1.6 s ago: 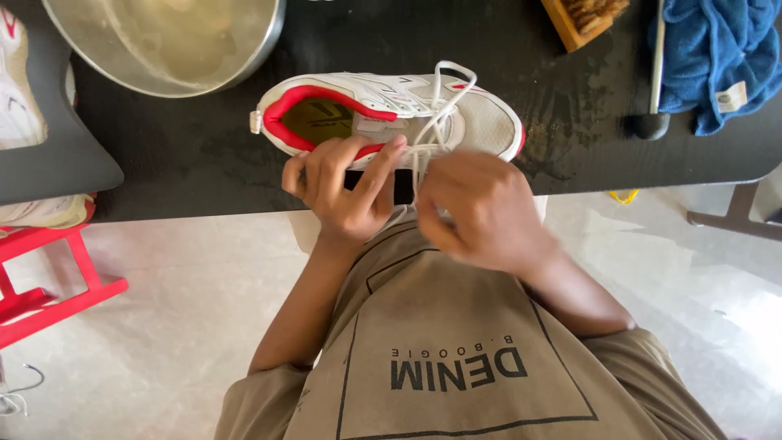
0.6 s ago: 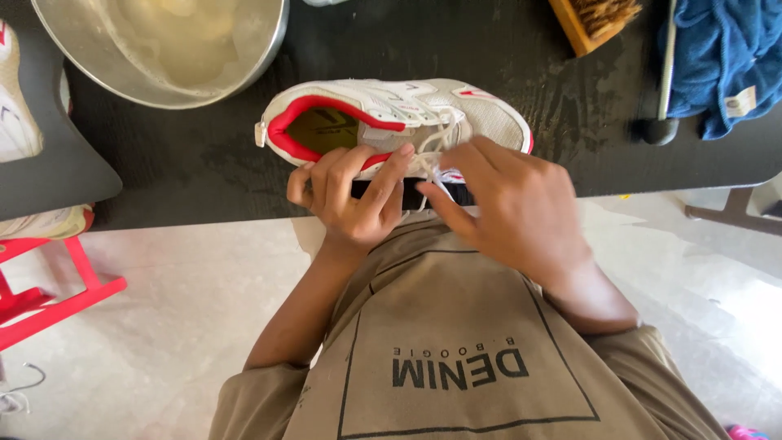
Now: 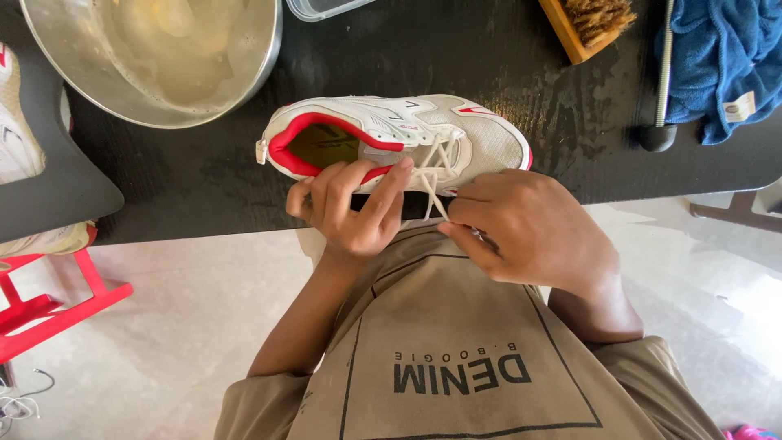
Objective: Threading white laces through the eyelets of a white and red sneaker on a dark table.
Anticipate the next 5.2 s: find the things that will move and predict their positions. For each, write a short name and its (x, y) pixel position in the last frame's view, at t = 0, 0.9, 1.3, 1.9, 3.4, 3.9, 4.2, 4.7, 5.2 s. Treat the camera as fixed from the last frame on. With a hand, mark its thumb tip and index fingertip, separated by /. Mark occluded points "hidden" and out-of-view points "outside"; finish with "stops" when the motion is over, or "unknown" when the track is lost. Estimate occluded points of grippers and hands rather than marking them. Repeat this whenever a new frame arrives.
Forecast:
white shoelace: (434, 171) (430, 170) (435, 178) (451, 173) (456, 178) (470, 193) (469, 191) (455, 190) (448, 203)
left hand: (399, 174)/(405, 160) (418, 182)/(404, 162) (412, 181)/(408, 164) (404, 178)/(400, 157) (456, 228)/(456, 199) (450, 202)/(446, 198) (453, 189)/(449, 187) (448, 222)/(459, 200) (412, 231)/(397, 239)
right hand: (445, 226)/(473, 236) (431, 194)/(439, 199) (456, 195)/(463, 215) (525, 156)/(545, 170) (447, 282)/(449, 243) (509, 247)/(490, 227) (488, 214)/(464, 231) (484, 221)/(479, 240) (530, 172)/(476, 198)

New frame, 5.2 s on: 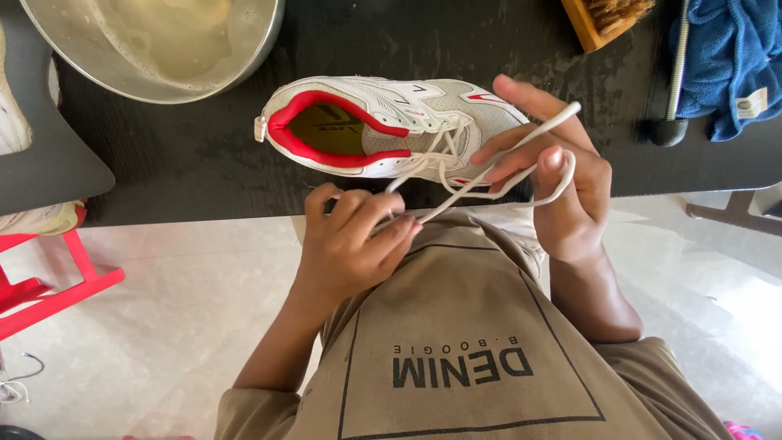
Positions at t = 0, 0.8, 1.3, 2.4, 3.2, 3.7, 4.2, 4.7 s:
white and red sneaker: (393, 130) (393, 130) (393, 130) (393, 130) (393, 130) (393, 130) (393, 130) (411, 124)
white shoelace: (458, 189) (462, 184) (441, 179) (443, 173) (453, 205) (434, 192) (440, 170) (440, 155)
left hand: (419, 218)/(403, 227) (421, 189)/(439, 173) (403, 243)/(415, 217) (455, 225)/(437, 212) (422, 224)/(414, 217) (437, 200)/(445, 206) (358, 144)/(403, 139) (384, 137)/(416, 129)
right hand: (549, 155)/(487, 184) (512, 173)/(469, 206) (522, 155)/(482, 193) (465, 253)/(466, 218) (721, 75)/(706, 56) (461, 223)/(449, 221) (499, 177)/(468, 188) (501, 123)/(476, 134)

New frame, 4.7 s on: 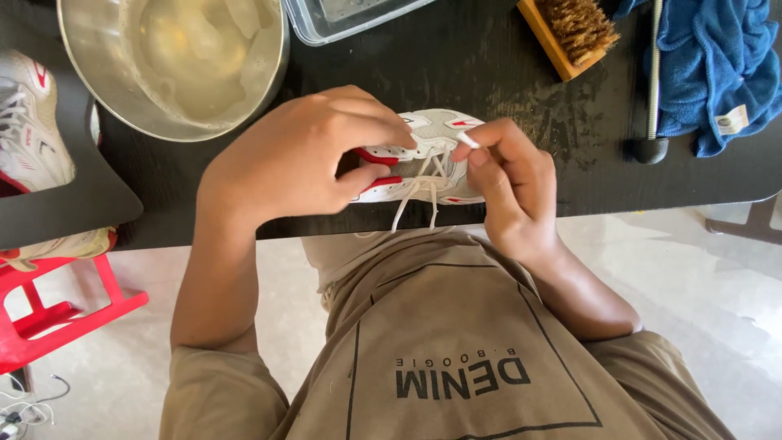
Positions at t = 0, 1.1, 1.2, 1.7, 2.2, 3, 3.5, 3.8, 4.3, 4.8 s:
white shoelace: (428, 181) (421, 166) (423, 155) (423, 153) (420, 162) (423, 176) (428, 172) stops
left hand: (377, 166)/(405, 158) (400, 128)/(391, 145) (398, 130)/(390, 149) (389, 136)/(398, 148) (388, 142)/(405, 140) (398, 145)/(409, 146) (391, 142)/(390, 146) stops
right hand: (479, 152)/(460, 162) (425, 151)/(439, 170) (422, 149)/(436, 171) (408, 157)/(425, 166) (418, 155)/(419, 164) (440, 152)/(440, 136) (431, 136)/(441, 146) (505, 105)/(507, 110) (484, 116)/(470, 124) (452, 126)/(452, 140)

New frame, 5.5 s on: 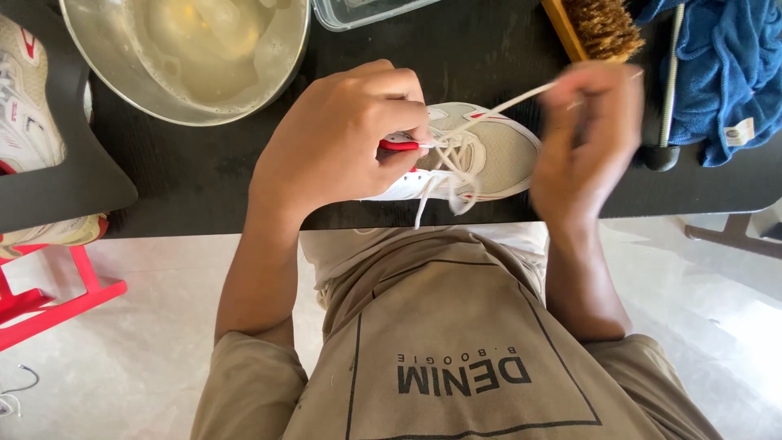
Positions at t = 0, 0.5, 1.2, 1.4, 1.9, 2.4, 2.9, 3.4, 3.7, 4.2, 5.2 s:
white and red sneaker: (422, 152) (424, 151) (404, 153) (401, 155) (407, 158) (399, 158) (418, 146) (418, 146) (418, 146) (418, 146) (403, 153)
white shoelace: (455, 149) (454, 145) (450, 156) (442, 159) (449, 162) (440, 159) (472, 187) (481, 176) (464, 182) (443, 186) (455, 161)
left hand: (410, 137)/(409, 147) (415, 138)/(411, 148) (435, 242)/(411, 246) (441, 222)/(407, 212) (430, 217)/(407, 243) (411, 223)/(386, 244) (450, 161)/(456, 166) (438, 194)/(421, 202) (456, 196)/(431, 195) (398, 160)/(407, 162) (423, 195)/(418, 175)
right hand: (554, 88)/(541, 100) (513, 115)/(496, 127) (466, 132)/(467, 142) (462, 133)/(463, 135) (461, 128)/(455, 138) (452, 131)/(465, 137) (474, 188)/(457, 183) (522, 120)/(522, 111) (466, 225)/(453, 207) (501, 215)/(465, 218) (484, 128)/(473, 143)

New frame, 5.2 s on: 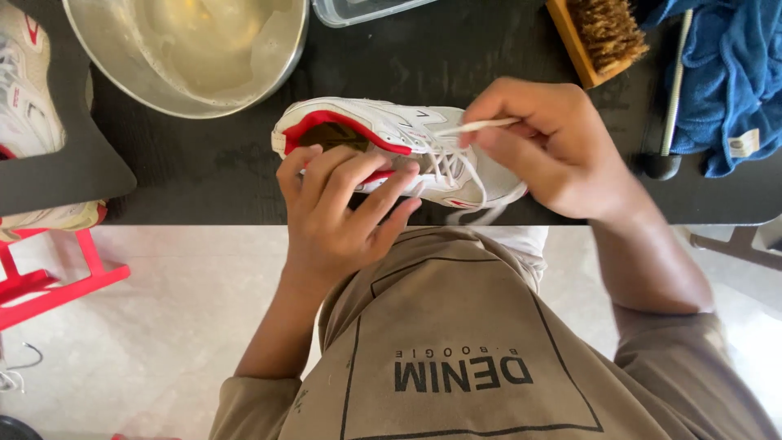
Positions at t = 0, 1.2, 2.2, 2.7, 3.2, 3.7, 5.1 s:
white shoelace: (450, 159) (426, 179) (438, 161) stops
left hand: (416, 192)/(412, 172) (393, 173)/(404, 182) (397, 177)/(405, 180) (382, 179)/(404, 172) (397, 168)/(381, 157) (401, 160)/(374, 140) (384, 141)/(363, 139)
right hand: (480, 127)/(469, 142) (419, 161)/(418, 161) (443, 144)/(430, 140) (439, 129)/(435, 142) (445, 126)/(480, 129) (426, 143)/(442, 132) (433, 138)/(431, 142)

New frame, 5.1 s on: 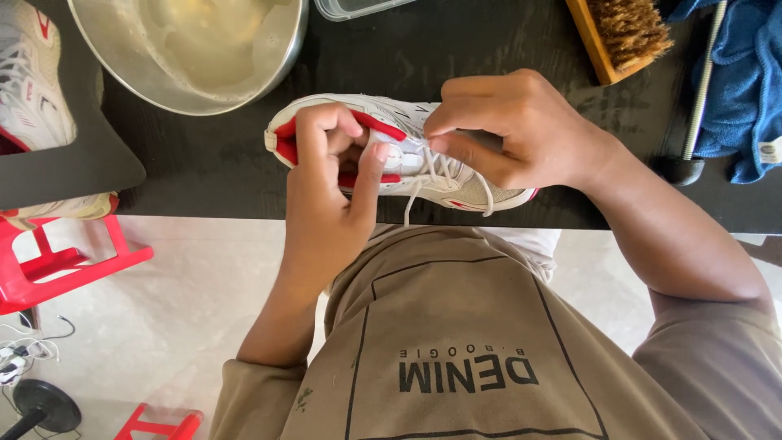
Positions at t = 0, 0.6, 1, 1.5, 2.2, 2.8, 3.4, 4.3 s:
white and red sneaker: (403, 152) (397, 154) (394, 157) (397, 159) (388, 156) (387, 153) (378, 151) (391, 159)
white shoelace: (440, 169) (438, 170) (433, 171) (437, 168) (418, 177) (416, 176) (415, 168) (423, 181)
left hand: (377, 145)/(357, 142) (389, 170)/(371, 154) (388, 169)/(369, 155) (388, 169)/(378, 158) (387, 161)/(363, 160) (393, 148)/(366, 152) (389, 147)/(365, 153) (392, 144)/(377, 162)
right hand: (431, 141)/(429, 145) (453, 136)/(427, 142) (428, 142)/(426, 120) (446, 111)/(430, 142) (422, 153)/(421, 166) (407, 158)/(416, 161) (427, 174)/(416, 184) (389, 265)/(391, 262)

